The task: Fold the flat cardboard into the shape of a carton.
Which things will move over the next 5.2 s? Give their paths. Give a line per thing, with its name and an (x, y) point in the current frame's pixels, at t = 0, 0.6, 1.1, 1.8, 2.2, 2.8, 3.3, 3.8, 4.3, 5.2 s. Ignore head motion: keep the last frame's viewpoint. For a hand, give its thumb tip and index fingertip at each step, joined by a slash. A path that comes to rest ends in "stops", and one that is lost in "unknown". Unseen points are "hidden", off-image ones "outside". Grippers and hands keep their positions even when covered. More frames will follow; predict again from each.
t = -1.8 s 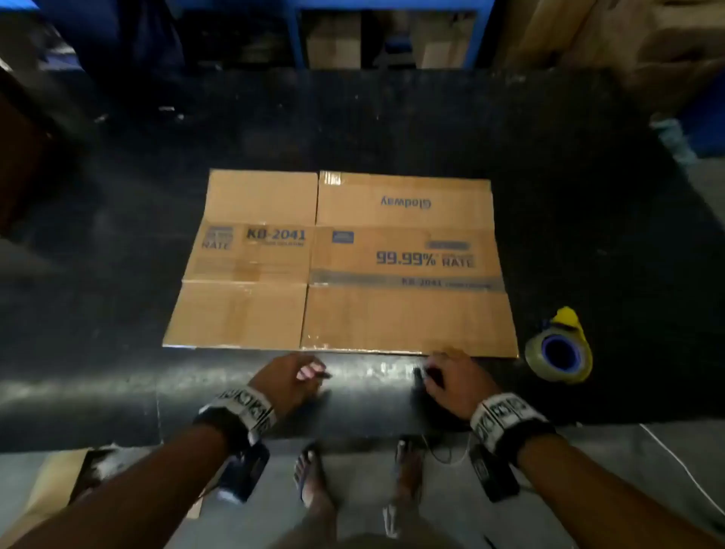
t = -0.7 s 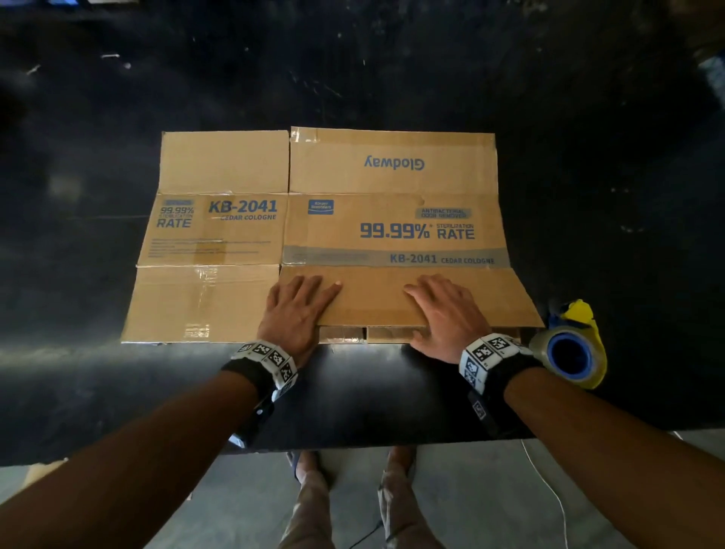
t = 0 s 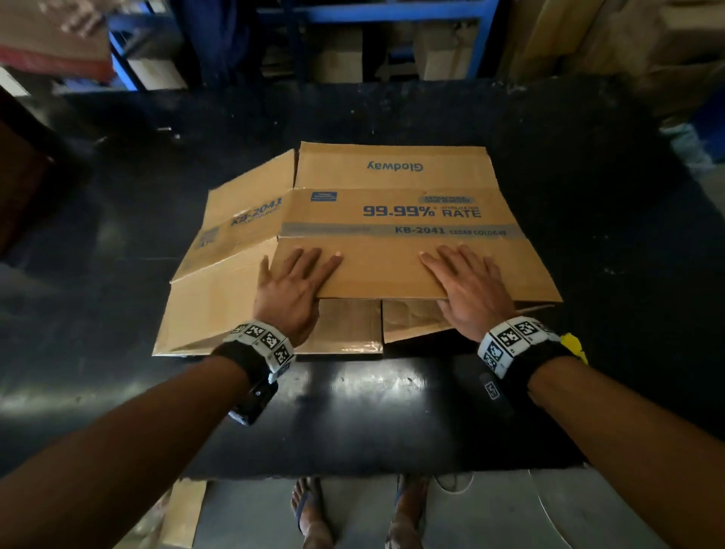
brown cardboard carton: (362, 247) (348, 203) (329, 207) (342, 205) (327, 200) (335, 201) (340, 198) (351, 194) (348, 185) (337, 211)
left hand: (312, 300)/(335, 253) (258, 257)/(273, 205) (234, 276)/(248, 222) (246, 261)/(258, 200) (233, 253)/(232, 198) (252, 268)/(241, 202) (257, 363)/(252, 326) (269, 329)/(259, 308) (258, 302)/(247, 289) (190, 268)/(189, 267)
right hand: (435, 303)/(427, 255) (450, 243)/(451, 185) (429, 257)/(429, 201) (474, 253)/(469, 197) (427, 255)/(440, 212) (431, 268)/(444, 206) (461, 352)/(462, 338) (425, 321)/(437, 305) (427, 288)/(443, 274) (447, 257)/(462, 250)

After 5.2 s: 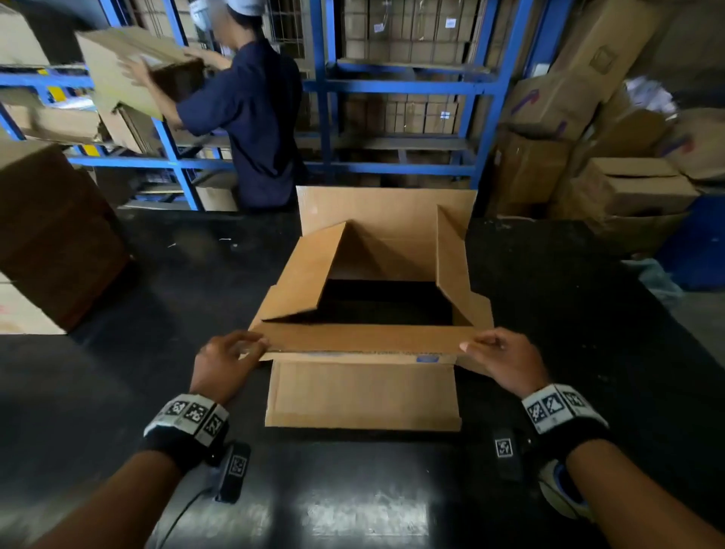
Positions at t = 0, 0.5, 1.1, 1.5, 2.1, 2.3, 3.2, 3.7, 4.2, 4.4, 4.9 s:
brown cardboard carton: (374, 308) (374, 335) (379, 337) (379, 333) (372, 326) (370, 328) (362, 341) (360, 340) (360, 340) (362, 342) (361, 351)
left hand: (266, 342)/(263, 342) (268, 390)/(264, 383) (269, 394)/(249, 358) (283, 363)/(277, 352) (303, 323)/(266, 313) (309, 324)/(267, 319) (342, 349)/(320, 315) (371, 357)/(361, 330) (372, 356)/(362, 328) (375, 357)/(362, 332) (387, 350)/(380, 322)
right hand: (460, 347)/(471, 342) (461, 385)/(473, 374) (478, 379)/(488, 351) (456, 358)/(459, 333) (437, 323)/(473, 305) (422, 331)/(469, 309) (422, 347)/(460, 334) (411, 294)/(432, 255) (394, 331)/(405, 306) (397, 339)/(406, 310) (403, 359)/(409, 328)

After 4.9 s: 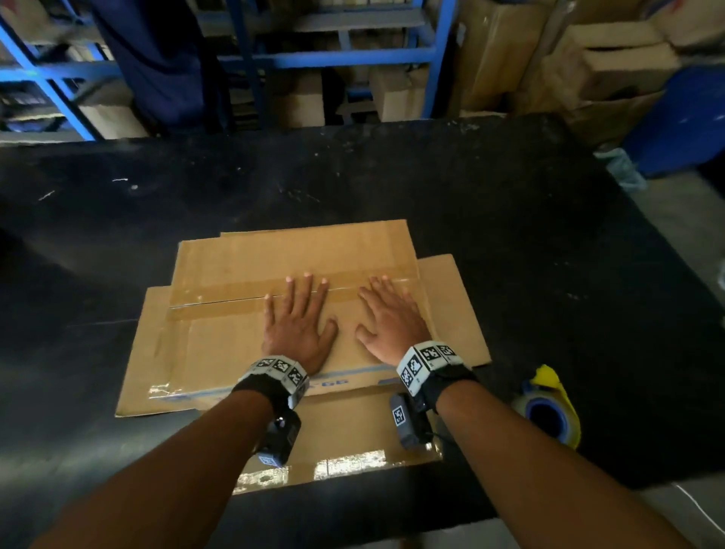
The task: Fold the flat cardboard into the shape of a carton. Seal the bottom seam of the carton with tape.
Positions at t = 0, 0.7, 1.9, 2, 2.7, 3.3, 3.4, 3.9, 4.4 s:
yellow and blue tape dispenser with clear tape: (548, 412) (544, 413) (322, 256) (317, 256) (164, 265) (164, 267) (164, 267) (139, 272) (146, 277)
left hand: (334, 317)/(324, 280) (333, 316)/(323, 281) (278, 322)/(266, 285) (241, 322)/(231, 287) (171, 307)/(161, 286) (173, 279)/(164, 266) (173, 278)/(159, 265) (165, 278)/(157, 266) (130, 302)/(120, 294)
right hand: (355, 324)/(361, 283) (548, 418)/(561, 409) (342, 273)/(350, 235) (341, 273)/(348, 235) (218, 285)/(207, 244) (221, 287)/(205, 248) (219, 287)/(206, 248) (198, 288)/(186, 259) (198, 293)/(195, 267)

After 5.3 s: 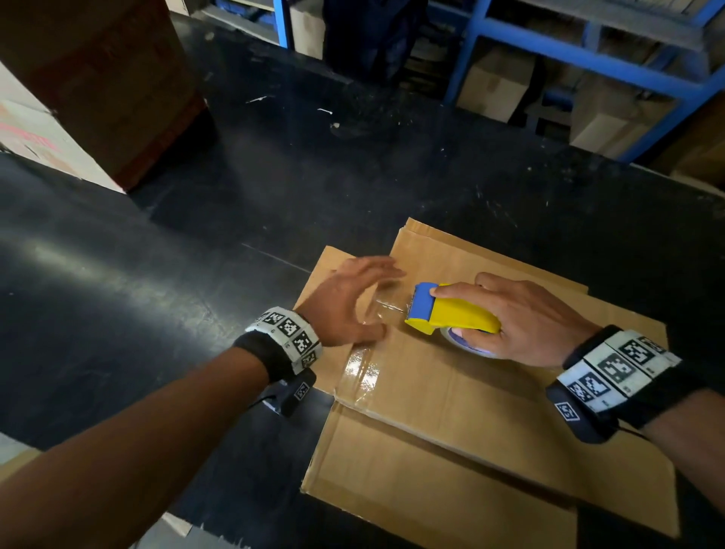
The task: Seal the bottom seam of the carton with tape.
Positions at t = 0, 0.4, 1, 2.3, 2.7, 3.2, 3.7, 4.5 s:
brown cardboard carton: (493, 379) (493, 385) (521, 394) (515, 392) (529, 395) stops
yellow and blue tape dispenser with clear tape: (453, 317) (531, 339) (674, 402) outside outside outside outside outside
left hand: (388, 326)/(400, 273) (402, 347)/(410, 279) (530, 404)/(543, 321) (560, 418)/(590, 345) (685, 472)/(677, 435) outside outside (694, 300)/(717, 289)
right hand: (460, 333)/(439, 291) (538, 358)/(510, 309) (692, 429)/(643, 371) outside/(706, 408) outside/(706, 448) outside outside outside

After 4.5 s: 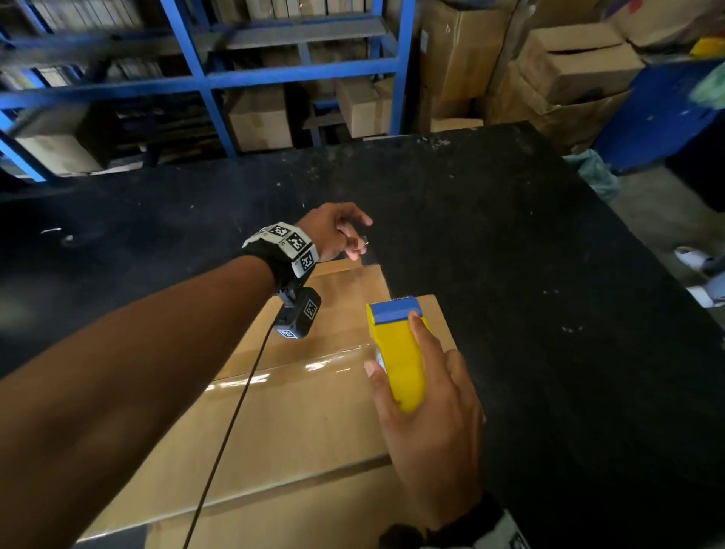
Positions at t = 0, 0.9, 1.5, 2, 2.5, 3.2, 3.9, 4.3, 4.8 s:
brown cardboard carton: (278, 408) (278, 408) (258, 401) (256, 406) (258, 400) (260, 397) (274, 397) (358, 382) (364, 380)
yellow and blue tape dispenser with clear tape: (398, 351) (395, 329) (388, 332) (437, 504) (438, 522) (441, 544) (340, 432) (213, 448) (181, 461)
left hand: (358, 244)/(369, 227) (364, 263)/(372, 248) (362, 451)/(352, 342) (348, 476)/(354, 355) (346, 474)/(354, 354) (424, 453)/(429, 381) (126, 477)/(108, 425) (241, 514)/(221, 445) (163, 380)/(185, 364)
right hand: (369, 366)/(420, 316) (374, 332)/(407, 299) (371, 337)/(404, 301) (415, 526)/(449, 456) (421, 541)/(453, 481) (436, 533)/(445, 494) (332, 442)/(358, 380) (202, 468)/(239, 389) (173, 496)/(206, 415)

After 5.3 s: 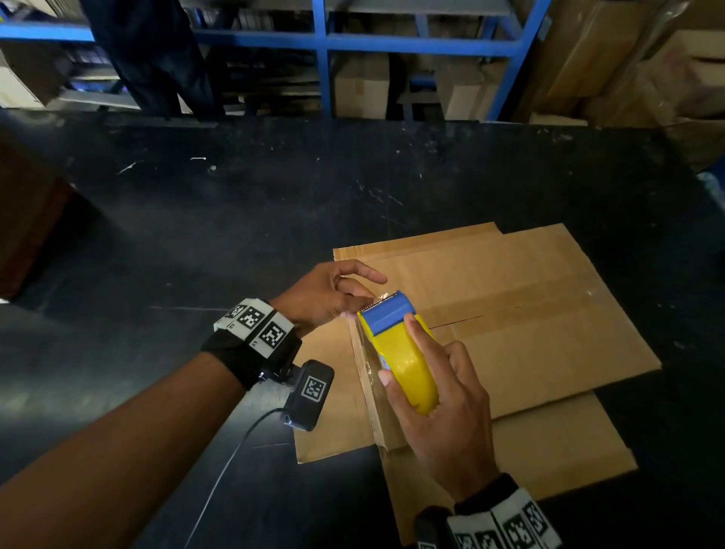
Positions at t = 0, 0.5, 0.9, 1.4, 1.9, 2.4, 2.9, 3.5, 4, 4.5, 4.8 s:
brown cardboard carton: (485, 345) (485, 345) (485, 345) (485, 345) (475, 336) (469, 343) (470, 346) (465, 347) (463, 335) (488, 330) (488, 335)
yellow and blue tape dispenser with clear tape: (399, 349) (388, 341) (378, 323) (382, 332) (381, 352) (437, 541) (427, 527) (458, 511) (572, 487) (651, 474) (648, 479)
left hand: (368, 305)/(379, 284) (347, 235)/(353, 213) (354, 249)/(358, 228) (350, 260)/(359, 256) (353, 268)/(360, 263) (352, 266)/(358, 260) (345, 268)/(352, 243) (393, 441)/(417, 396) (439, 411)/(450, 367) (552, 385)/(558, 341) (552, 392)/(557, 348)
right hand: (387, 372)/(417, 316) (370, 362)/(409, 306) (359, 337)/(397, 294) (368, 340)/(398, 305) (367, 362)/(397, 322) outside/(449, 495) (420, 511)/(435, 479) (454, 498)/(465, 464) (581, 496)/(597, 485) (668, 491)/(674, 485) (660, 496)/(670, 492)

